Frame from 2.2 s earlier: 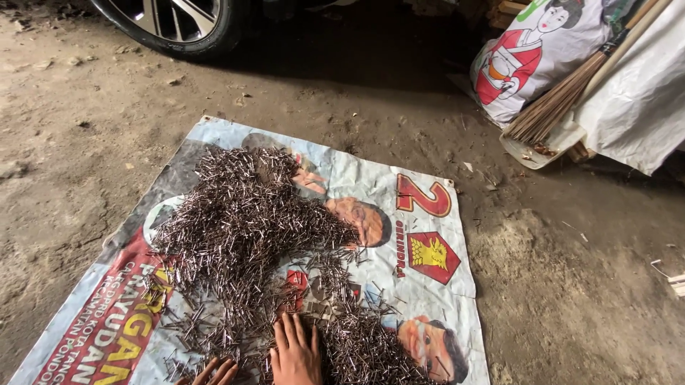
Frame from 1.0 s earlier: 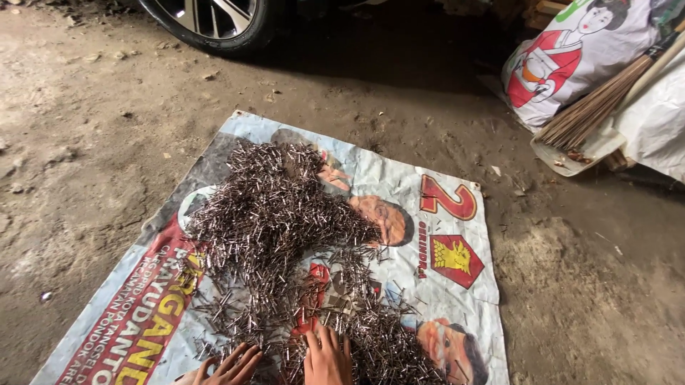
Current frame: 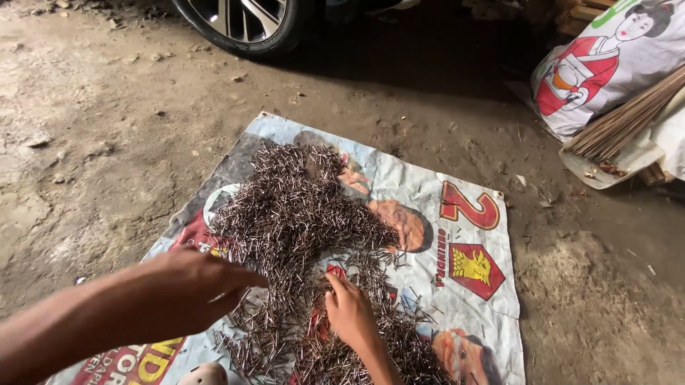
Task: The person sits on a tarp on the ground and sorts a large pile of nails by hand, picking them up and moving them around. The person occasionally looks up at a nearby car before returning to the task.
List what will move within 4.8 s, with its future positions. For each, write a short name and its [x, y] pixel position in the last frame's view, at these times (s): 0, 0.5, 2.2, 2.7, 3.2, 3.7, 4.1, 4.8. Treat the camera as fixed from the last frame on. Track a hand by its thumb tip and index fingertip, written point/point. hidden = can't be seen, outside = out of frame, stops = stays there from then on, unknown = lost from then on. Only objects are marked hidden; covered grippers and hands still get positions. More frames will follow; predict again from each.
left hand: [240, 297]/[269, 292] [281, 271]/[276, 272] [278, 296]/[274, 297] [247, 346]/[252, 310] [268, 342]/[279, 309] [288, 348]/[301, 321] [295, 362]/[276, 324] [248, 357]/[222, 328]
right hand: [328, 295]/[328, 271] [361, 244]/[354, 230] unknown

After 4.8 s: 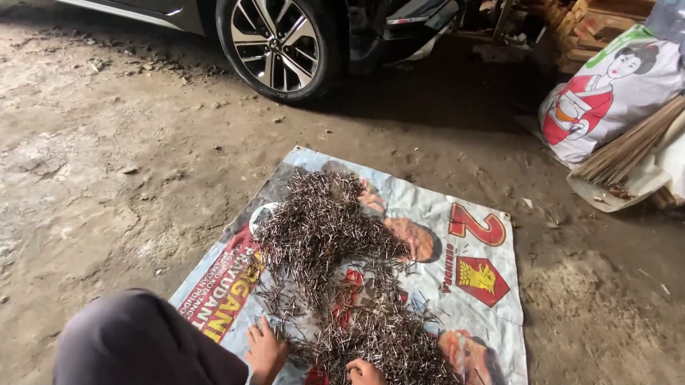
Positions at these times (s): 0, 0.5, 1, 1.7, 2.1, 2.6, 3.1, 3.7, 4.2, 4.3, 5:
left hand: [280, 342]/[260, 317] [296, 343]/[296, 316] [310, 363]/[321, 333] [327, 348]/[323, 325] [342, 357]/[348, 356] [291, 297]/[281, 292] [186, 254]/[205, 249] [239, 240]/[236, 239] [241, 254]/[252, 254] [244, 255]/[249, 259] [238, 204]/[251, 201]
right hand: [353, 368]/[345, 369] [353, 361]/[343, 355] [347, 358]/[342, 335] outside/[333, 368] [360, 358]/[350, 358] [355, 363]/[344, 351] [330, 346]/[319, 334] [294, 274]/[297, 250] [287, 261]/[296, 242] [285, 260]/[299, 241] [285, 299]/[285, 274]

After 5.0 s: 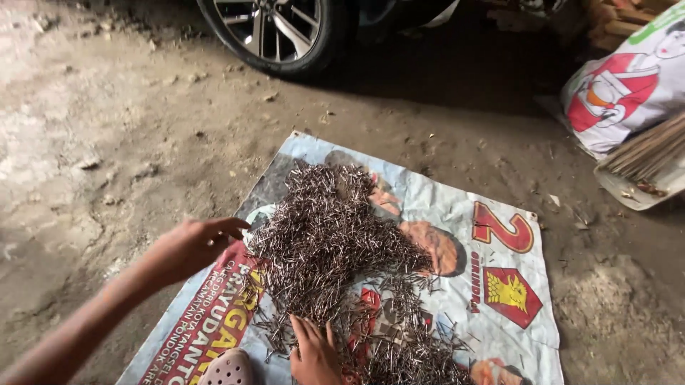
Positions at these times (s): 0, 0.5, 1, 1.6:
left hand: [230, 239]/[249, 232] [215, 290]/[237, 275] [270, 383]/outside [238, 371]/[253, 355]
right hand: [294, 348]/[293, 314] outside/[290, 362] outside outside/[317, 369]

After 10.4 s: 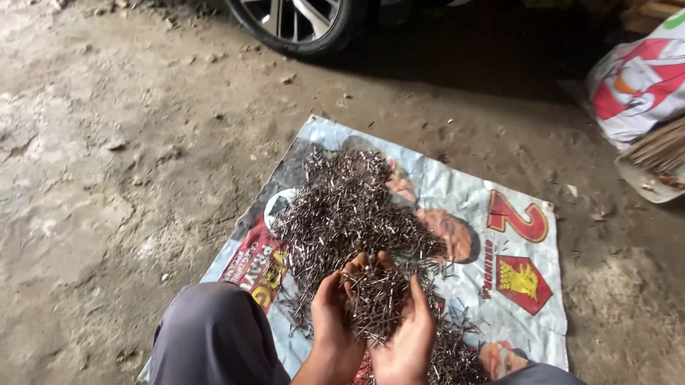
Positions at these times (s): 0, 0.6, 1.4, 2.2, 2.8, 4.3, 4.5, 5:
handful of nails: [376, 301] [376, 304] [403, 306] [366, 318] [330, 341] hidden hidden hidden
left hand: [339, 274]/[360, 267] [336, 276]/[358, 263] [317, 271]/[350, 257] [257, 285]/[285, 288] [243, 266]/[264, 251] [173, 297]/[212, 268] [147, 320]/[169, 289] outside
right hand: [411, 274]/[385, 262] [415, 275]/[387, 255] [428, 284]/[405, 261] [383, 297]/[366, 283] [351, 329]/[343, 333] outside outside outside

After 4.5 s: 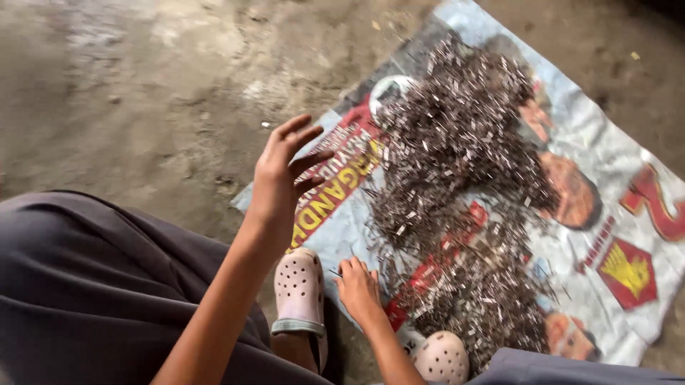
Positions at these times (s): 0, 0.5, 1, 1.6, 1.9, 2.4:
single dark nail: [334, 273] [334, 273] [334, 273] [374, 286] [391, 289] hidden
left hand: [292, 136]/[309, 118] [254, 222]/[245, 231] [263, 222]/[256, 231] [363, 222]/[361, 233] [378, 233]/[389, 222] [393, 218]/[390, 219]
right hand: [336, 279]/[342, 277] [337, 278]/[338, 272] [374, 247]/[372, 249] [355, 281]/[350, 279] [366, 283]/[359, 279] [403, 262]/[393, 261]

